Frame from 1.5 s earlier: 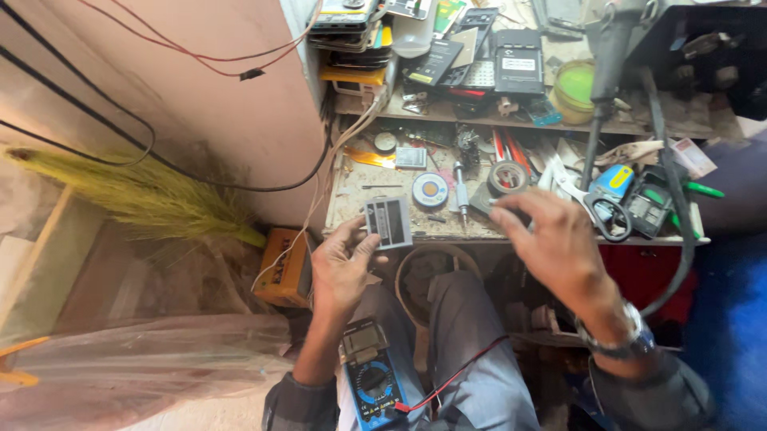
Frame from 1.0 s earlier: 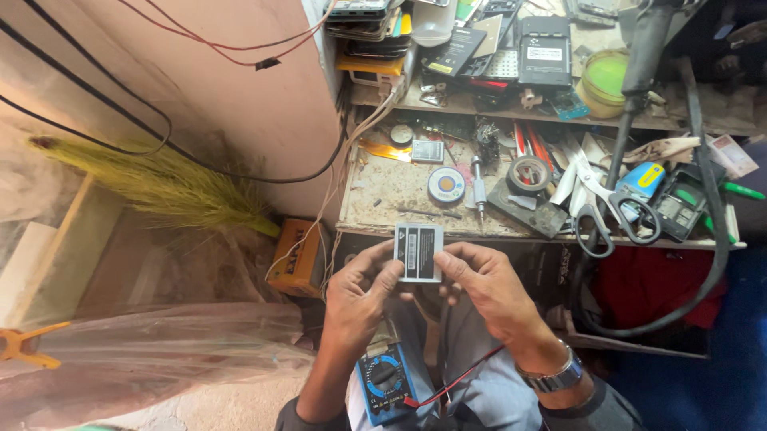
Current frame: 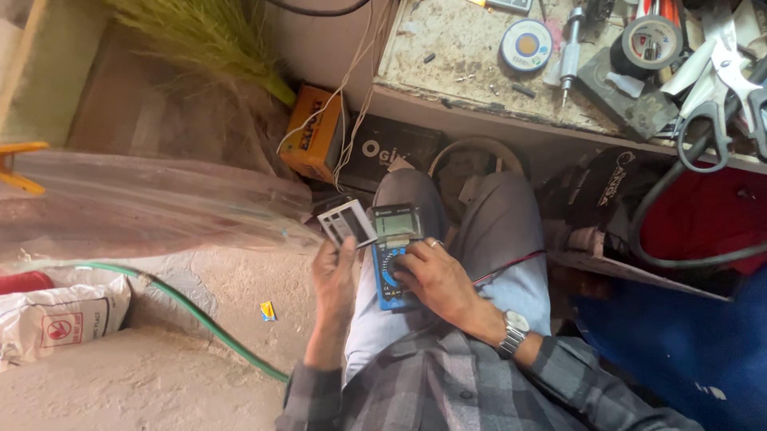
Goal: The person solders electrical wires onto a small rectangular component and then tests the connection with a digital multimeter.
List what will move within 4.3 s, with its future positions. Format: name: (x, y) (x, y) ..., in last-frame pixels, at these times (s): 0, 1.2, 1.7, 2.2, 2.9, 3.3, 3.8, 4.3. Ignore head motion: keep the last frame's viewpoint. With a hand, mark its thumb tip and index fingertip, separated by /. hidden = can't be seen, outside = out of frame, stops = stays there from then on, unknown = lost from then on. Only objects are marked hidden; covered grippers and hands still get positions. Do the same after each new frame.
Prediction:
grey phone battery with black label: (346, 224) (364, 234) (484, 239) (465, 229) hidden hidden hidden hidden
blue digital multimeter: (398, 256) (406, 261) (615, 286) (659, 246) hidden hidden hidden hidden
left hand: (351, 239)/(359, 240) (366, 249)/(375, 240) (477, 256)/(485, 258) (455, 235)/(458, 239) unknown
right hand: (400, 277)/(400, 263) (414, 280)/(432, 264) (645, 291)/(633, 290) (666, 253)/(662, 279) (678, 83)/(662, 93) unknown

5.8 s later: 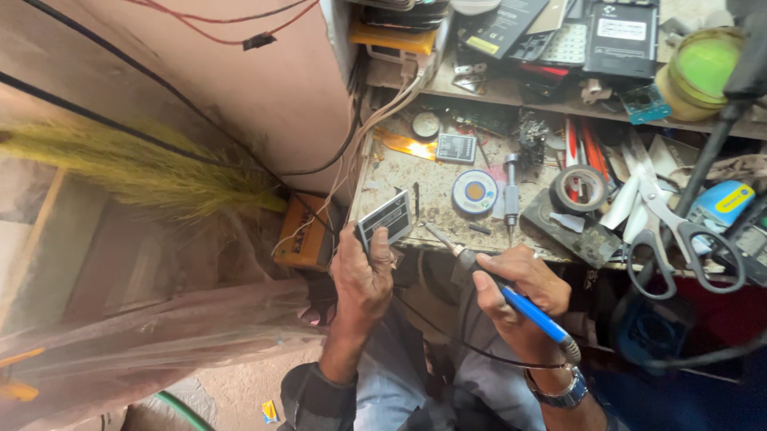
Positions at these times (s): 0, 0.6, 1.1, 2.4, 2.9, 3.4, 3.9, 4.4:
grey phone battery with black label: (385, 220) (390, 231) (390, 231) (388, 234) (391, 236) (392, 238) (393, 238) (359, 235)
left hand: (381, 233)/(372, 221) (388, 243)/(381, 233) (388, 243)/(381, 232) (386, 243)/(380, 235) (388, 244)/(382, 238) (391, 248)/(383, 237) (388, 246)/(382, 238) (353, 240)/(356, 238)
right hand: (478, 272)/(483, 257) (472, 283)/(477, 268) (471, 284)/(477, 269) (478, 285)/(486, 270) (481, 275)/(488, 256) (487, 274)/(491, 256) (490, 275)/(495, 256) (463, 278)/(471, 246)

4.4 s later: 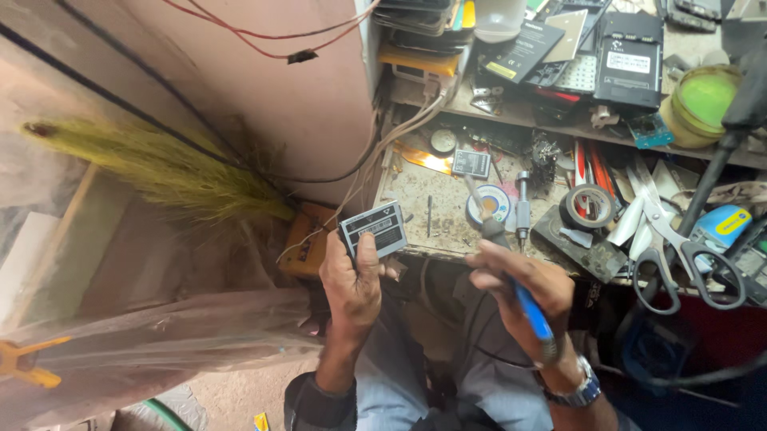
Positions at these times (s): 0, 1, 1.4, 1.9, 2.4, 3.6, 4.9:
grey phone battery with black label: (374, 232) (362, 231) (368, 223) (376, 218) (381, 228) (381, 198) (373, 251)
blue-handled soldering iron: (513, 275) (451, 205) (464, 207) (472, 212) (475, 213) (502, 207) (480, 208)
thin battery circuit strip: (429, 215) (422, 218) (425, 218) (432, 226) (434, 227) (456, 218) (455, 231)
left hand: (369, 237)/(370, 235) (355, 235)/(358, 235) (362, 228)/(364, 226) (370, 222)/(371, 223) (374, 227)/(375, 224) (368, 191)/(373, 186) (388, 252)/(375, 245)
right hand: (476, 275)/(484, 244) (437, 222)/(432, 200) (448, 223)/(444, 202) (452, 234)/(455, 212) (461, 233)/(456, 209) (477, 227)/(480, 202) (483, 236)/(460, 215)

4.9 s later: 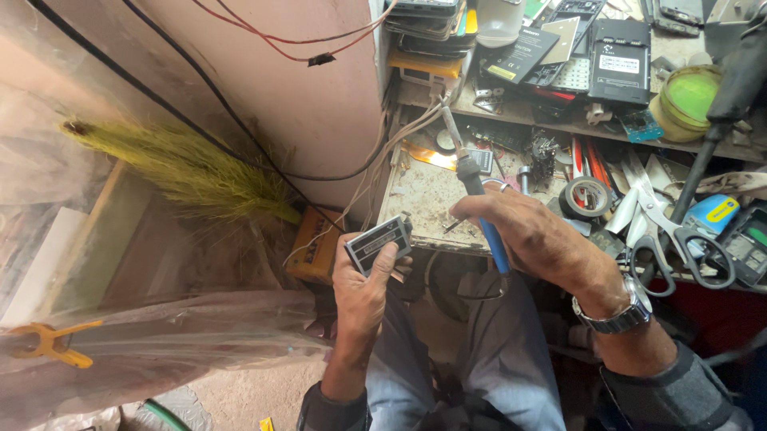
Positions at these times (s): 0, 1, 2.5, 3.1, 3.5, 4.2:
grey phone battery with black label: (378, 245) (395, 254) (399, 279) (361, 276) (407, 342) (424, 361)
blue-handled soldering iron: (479, 201) (485, 194) (501, 202) (517, 225) (504, 256) (515, 277)
thin battery circuit strip: (455, 224) (451, 227) (461, 234) (459, 264) (457, 290) (479, 324)
left hand: (391, 246)/(379, 240) (406, 255)/(385, 236) (403, 293)/(412, 260) (371, 279)/(378, 268) (416, 352)/(423, 329) (427, 320)/(440, 308)
right hand: (483, 228)/(460, 208) (474, 228)/(468, 202) (479, 234)/(481, 213) (491, 260)/(495, 238) (481, 294)/(481, 276) (502, 318)/(497, 296)

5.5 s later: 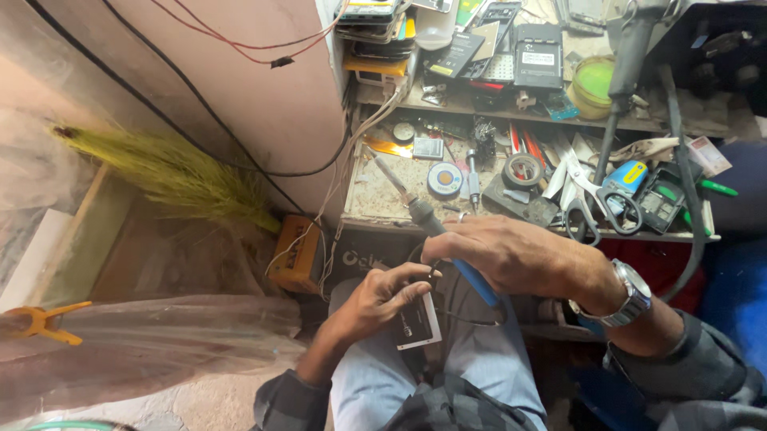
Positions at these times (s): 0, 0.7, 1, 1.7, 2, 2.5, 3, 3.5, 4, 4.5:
grey phone battery with black label: (416, 320) (427, 275) (426, 271) (401, 272) (393, 272) (423, 267) (401, 262) (390, 259) (394, 245) (397, 252)
blue-handled soldering iron: (441, 239) (550, 188) (568, 187) (533, 189) (489, 174) (474, 171) (477, 171) (467, 181) (474, 179) (482, 175)
thin battery circuit strip: (431, 273) (423, 230) (422, 222) (394, 226) (385, 226) (429, 219) (427, 214) (424, 210) (430, 206) hidden
grey rectangular stone block: (520, 201) (520, 201) (520, 201) (479, 207) (447, 195) (432, 177) (435, 179) (434, 183) (437, 180) (442, 186)
round blue and white spool: (445, 178) (445, 178) (445, 178) (445, 178) (445, 178) (440, 153) stops
small silver battery: (428, 147) (428, 147) (428, 147) (428, 147) (428, 147) (428, 131) stops
left hand: (426, 287)/(433, 276) (422, 245)/(428, 240) (421, 240)/(427, 237) (394, 241)/(402, 238) (387, 240)/(395, 237) (422, 234)/(427, 231) (394, 233)/(395, 230) (416, 215)/(414, 205) (428, 212)/(430, 199) (427, 209)/(421, 202)
right hand: (462, 264)/(429, 248) (524, 214)/(539, 191) (527, 221)/(550, 187) (488, 232)/(511, 194) (459, 221)/(474, 183) (446, 216)/(463, 188) (446, 197)/(466, 178) (437, 210)/(456, 190) (442, 207)/(464, 188) (457, 209)/(469, 181)

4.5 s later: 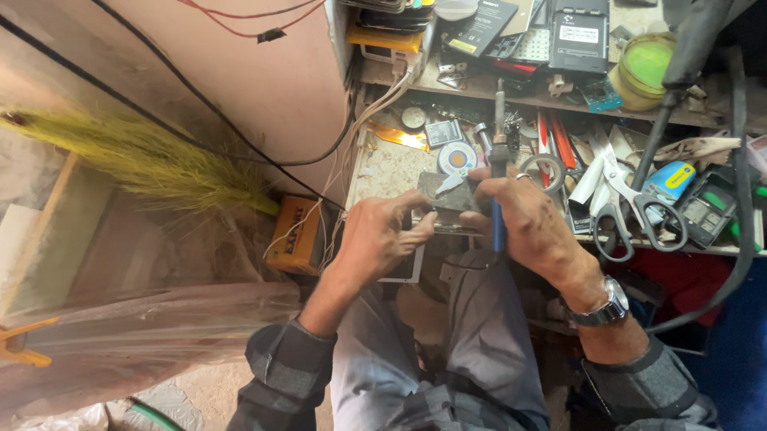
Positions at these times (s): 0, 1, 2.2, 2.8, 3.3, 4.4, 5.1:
grey phone battery with black label: (401, 262) (396, 269) (390, 294) (378, 297) (380, 306) (385, 314) (423, 325)
blue-handled soldering iron: (499, 180) (488, 187) (483, 292) (478, 294) (462, 298) (462, 329) (498, 278)
thin battery circuit strip: hidden hidden hidden hidden hidden (405, 289) (440, 300)
grey rectangular stone block: (454, 194) (445, 205) (445, 212) stops
left hand: (436, 217)/(429, 207) (432, 230)/(434, 212) (353, 285)/(356, 270) (366, 303)/(366, 288) (372, 311)/(370, 300) (401, 313)/(397, 298) (442, 311)/(423, 309)
right hand: (469, 216)/(484, 187) (464, 234)/(473, 200) (415, 315)/(462, 298) (426, 313)/(458, 300) (411, 310)/(445, 303) (414, 336)/(436, 339) (449, 300)/(479, 286)

